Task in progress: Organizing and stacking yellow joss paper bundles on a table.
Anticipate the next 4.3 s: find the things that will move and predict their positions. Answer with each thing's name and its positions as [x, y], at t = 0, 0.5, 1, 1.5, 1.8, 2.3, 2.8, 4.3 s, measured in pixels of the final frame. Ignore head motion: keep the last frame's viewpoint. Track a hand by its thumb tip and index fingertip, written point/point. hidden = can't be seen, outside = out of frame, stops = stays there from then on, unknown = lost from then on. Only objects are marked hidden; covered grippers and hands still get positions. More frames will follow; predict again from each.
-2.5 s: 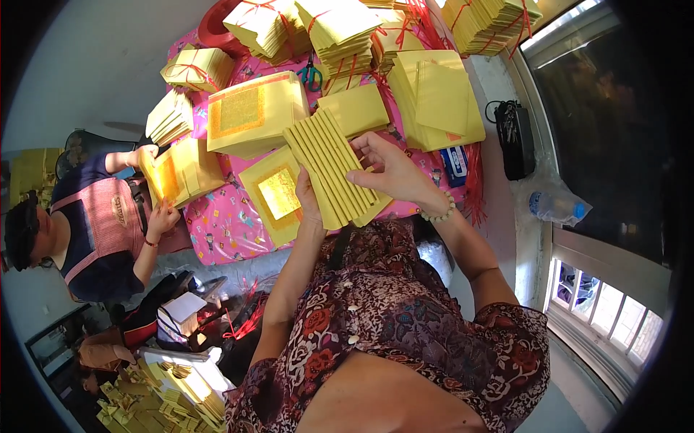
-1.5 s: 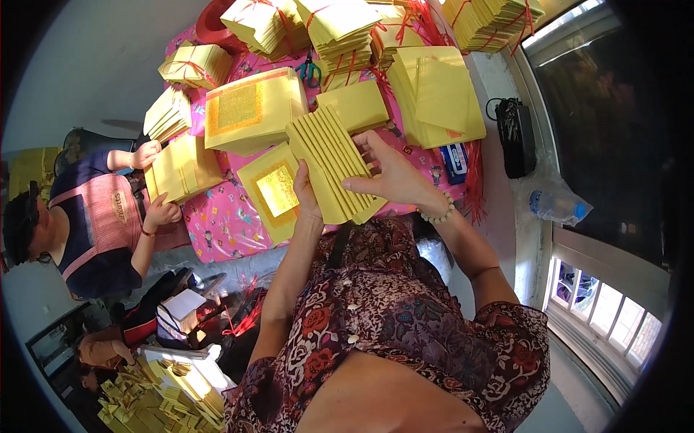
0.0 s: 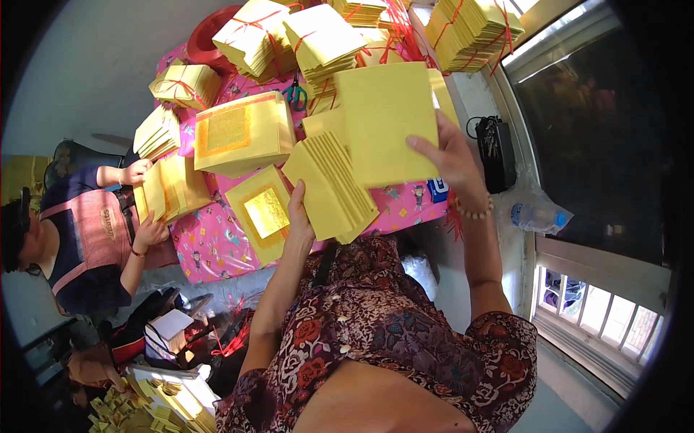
stack of folded yellow joss paper: [327, 186] [323, 193] [330, 201] [328, 190] [338, 205] [343, 214] [343, 213] [354, 186]
plain yellow paper sheet: [388, 124] [327, 186] [336, 195] [361, 221] [351, 200] [345, 212] [344, 213] hidden
left hand: [297, 180]/[318, 170] [312, 181]/[321, 172] [311, 191]/[316, 183] [307, 190]/[310, 188] [317, 184]/[326, 183] [306, 182]/[334, 184] [313, 197]/[332, 192] [329, 177]/[325, 175]
right hand: [407, 139]/[407, 120] [352, 203]/[363, 166] [361, 205]/[369, 171] [371, 220]/[372, 201] [370, 196]/[375, 187] [363, 211]/[362, 202] [366, 208]/[361, 201] [365, 170]/[357, 155]

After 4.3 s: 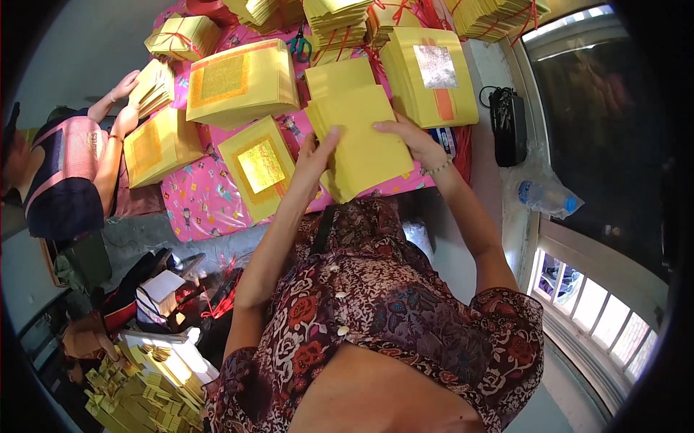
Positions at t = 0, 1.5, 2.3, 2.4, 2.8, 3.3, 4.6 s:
stack of folded yellow joss paper: [359, 143] [349, 156] [355, 155] [354, 156] [355, 156] [350, 165] [349, 161]
left hand: [333, 132]/[328, 130] [342, 150]/[318, 138] [335, 146]/[338, 145] [335, 147]/[343, 146] [311, 135]/[323, 135] [300, 141]/[328, 136] [307, 153]/[335, 150]
right hand: [373, 126]/[364, 111] [362, 146]/[348, 149] unknown

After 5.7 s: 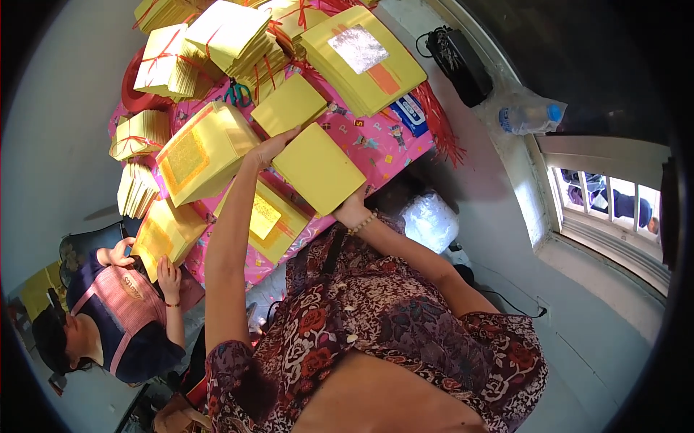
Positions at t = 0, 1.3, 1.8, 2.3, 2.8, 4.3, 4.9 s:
left hand: [300, 125]/[310, 140] [270, 151]/[255, 147] [321, 173]/[297, 166] [315, 176]/[309, 168] [314, 175]/[311, 167] [303, 192]/[281, 179] [393, 200]/[401, 213]
right hand: [360, 166]/[333, 159] [364, 139]/[356, 138] [324, 147]/[323, 135] [330, 148]/[321, 157] [334, 142]/[323, 152] [457, 164]/[457, 168] [406, 219]/[411, 217]

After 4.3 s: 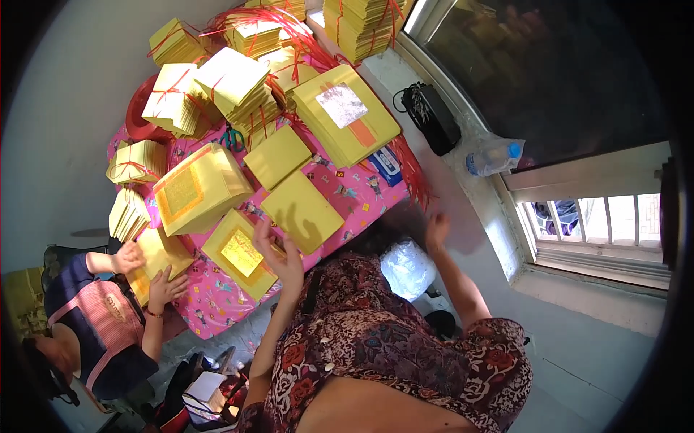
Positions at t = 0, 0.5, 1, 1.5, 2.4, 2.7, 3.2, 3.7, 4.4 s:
stack of folded yellow joss paper: [303, 212] [303, 212] [303, 212] [303, 212] [303, 212] [303, 212] [311, 217] [318, 218] [317, 209]
red ribbon: hidden [386, 233] [341, 228] [285, 180] [304, 211] [308, 212] [318, 215] [323, 215] [322, 207]
left hand: [285, 235]/[265, 222] [369, 244]/[377, 257] [263, 196]/[280, 184] [266, 205]/[276, 197] [262, 236]/[265, 230] [277, 230]/[283, 228] [286, 231]/[294, 229] [289, 237]/[295, 229] [293, 228]/[302, 219]
right hand: [433, 210]/[433, 213] [382, 262]/[387, 260] [406, 240]/[409, 238] [319, 200]/[310, 202] [326, 187]/[327, 195] [326, 189]/[326, 197] [335, 193]/[333, 196] [333, 193]/[333, 195] [326, 192]/[322, 195]

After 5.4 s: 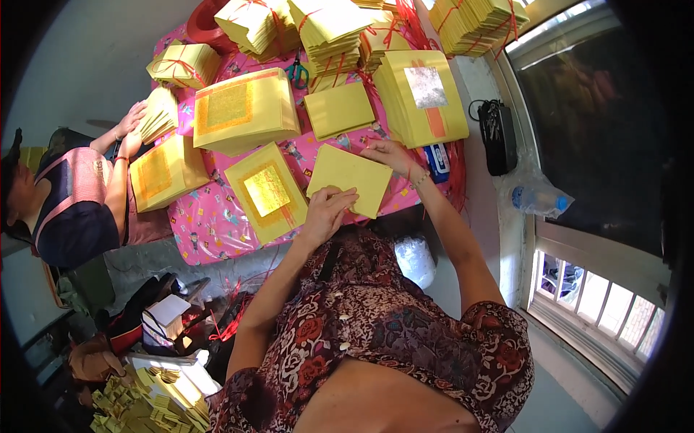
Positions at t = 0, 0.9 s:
red ribbon: [367, 143] [366, 188]
left hand: [344, 209]/[356, 196] [347, 174]/[350, 169]
right hand: [365, 152]/[362, 155] [356, 190]/[353, 180]

